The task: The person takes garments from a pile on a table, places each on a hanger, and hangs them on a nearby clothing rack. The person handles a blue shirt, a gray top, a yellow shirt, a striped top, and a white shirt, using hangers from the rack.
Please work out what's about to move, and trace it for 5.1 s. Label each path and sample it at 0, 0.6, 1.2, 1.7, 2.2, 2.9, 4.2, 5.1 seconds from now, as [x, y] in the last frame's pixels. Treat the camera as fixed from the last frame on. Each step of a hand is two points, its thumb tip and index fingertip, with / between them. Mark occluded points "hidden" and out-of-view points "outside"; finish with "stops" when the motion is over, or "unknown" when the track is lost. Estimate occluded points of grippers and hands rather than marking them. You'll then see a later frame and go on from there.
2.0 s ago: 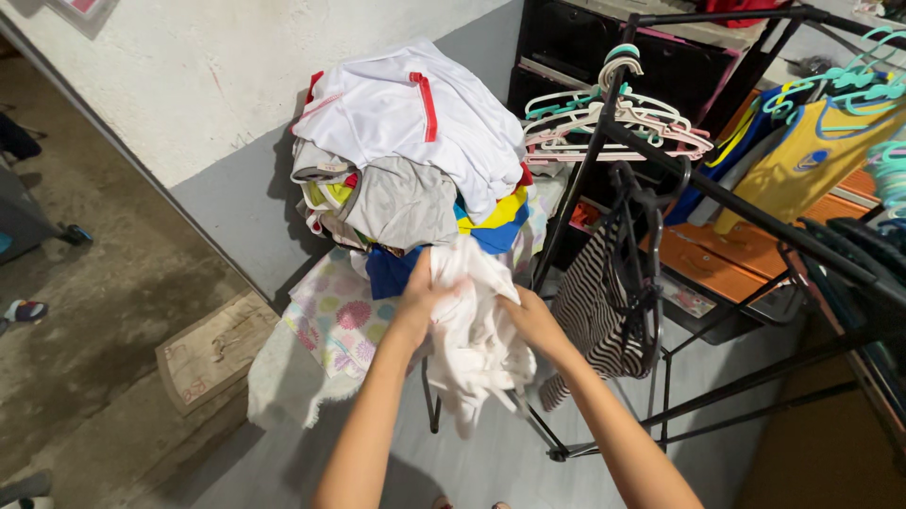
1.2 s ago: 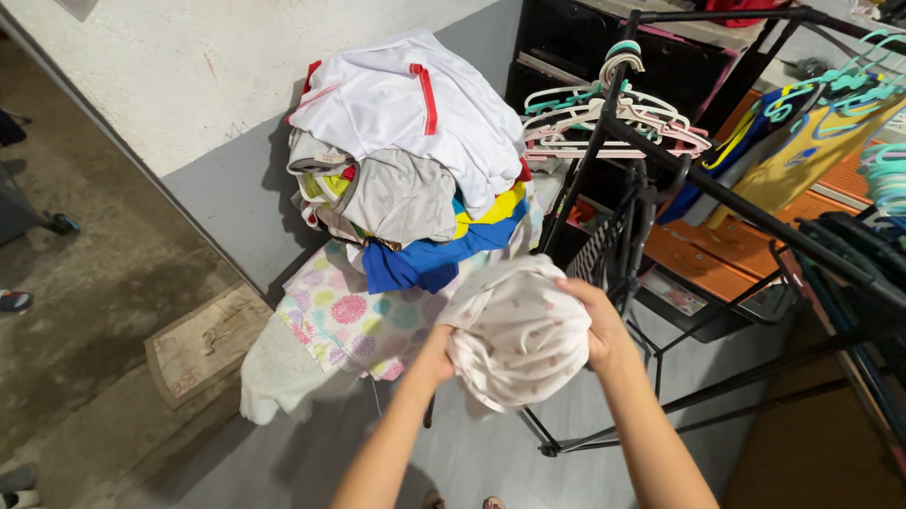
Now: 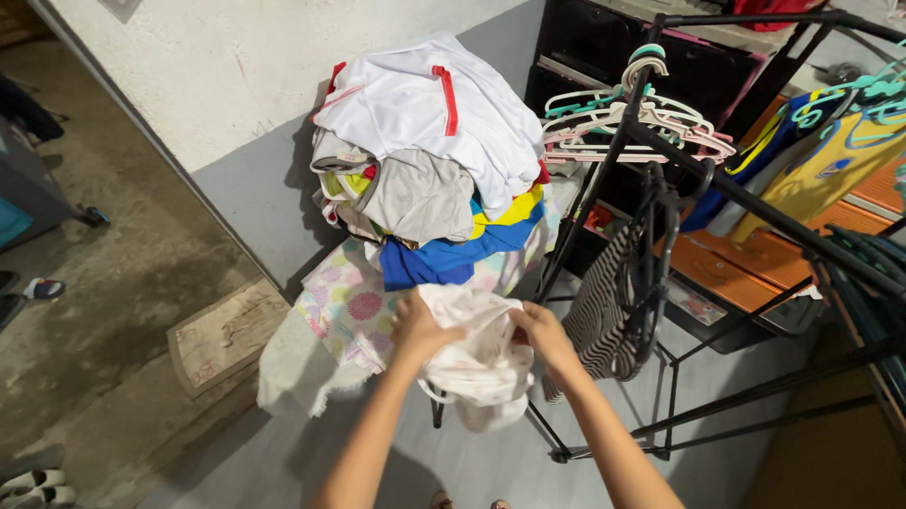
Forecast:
white patterned camisole: [478, 353] [492, 327] [475, 317] [476, 338] [492, 328] [468, 354] [478, 290] [455, 316]
left hand: [472, 334]/[421, 285] [468, 355]/[470, 357] [432, 298]/[446, 288] [476, 314]/[478, 292] [439, 322]/[438, 307] [429, 286]/[450, 284] [348, 267]/[360, 267] [437, 243]/[461, 247]
right hand: [513, 312]/[504, 317] [555, 289]/[524, 284] [567, 338]/[553, 332] [506, 343]/[508, 330] [550, 283]/[543, 280] [541, 337]/[540, 335] [643, 244]/[628, 240] [487, 301]/[489, 297]

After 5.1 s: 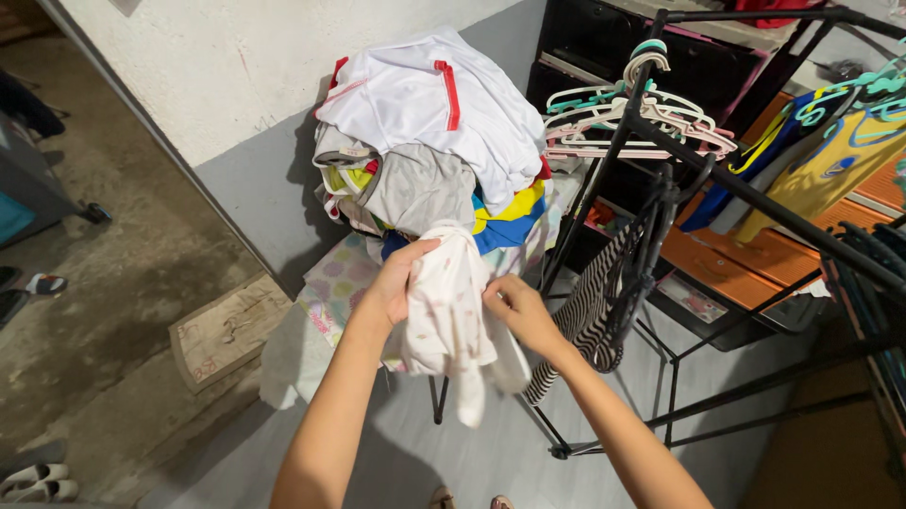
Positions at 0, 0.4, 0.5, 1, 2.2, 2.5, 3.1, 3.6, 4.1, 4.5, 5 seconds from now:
white patterned camisole: [453, 314] [457, 307] [465, 300] [527, 284] [465, 360] [445, 361] [446, 353] [451, 354] [459, 370] [437, 361] [428, 375]
left hand: [435, 241]/[459, 245] [447, 231]/[459, 220] [461, 241]/[465, 214] [500, 339]/[474, 314] [484, 239]/[499, 229] [456, 223]/[476, 204] [454, 219]/[470, 199] [440, 237]/[452, 221] [376, 225]/[395, 215] [410, 256]/[432, 240] [443, 275]/[467, 258]
right hand: [485, 299]/[487, 295] [484, 299]/[484, 276] [509, 267]/[498, 255] [563, 210]/[541, 203] [476, 332]/[477, 317] [479, 387]/[469, 365] [454, 372]/[443, 361] [481, 326]/[477, 327] [517, 396]/[522, 391] [513, 362]/[509, 357] [445, 341]/[465, 313]

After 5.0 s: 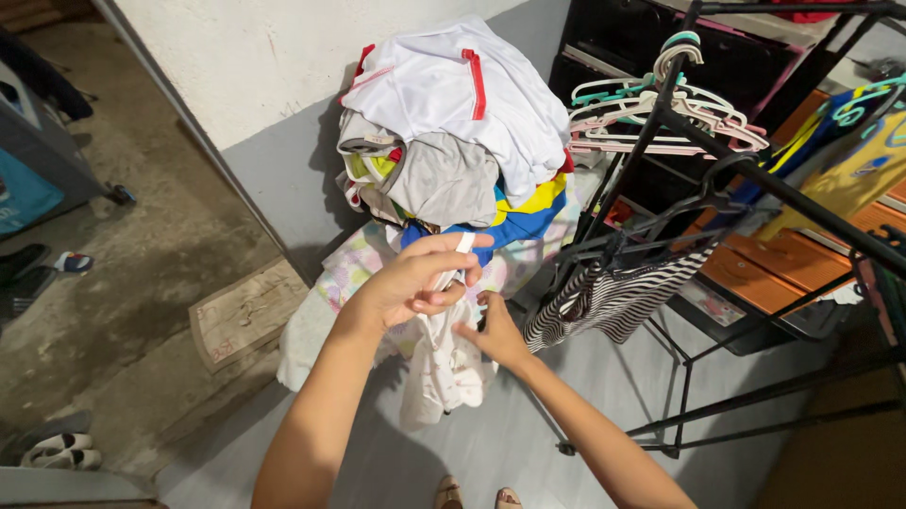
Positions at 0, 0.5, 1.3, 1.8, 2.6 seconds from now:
white patterned camisole: [446, 361] [467, 359] [459, 370] [464, 381] [518, 392]
left hand: [468, 260]/[491, 243] [393, 252]/[406, 239] [367, 278]/[361, 257] [407, 289]/[402, 269] [528, 306]/[530, 300]
right hand: [462, 328]/[483, 302] [526, 360]/[538, 338] [573, 378]/[566, 369] [551, 363]/[545, 343] [557, 356]/[563, 300]

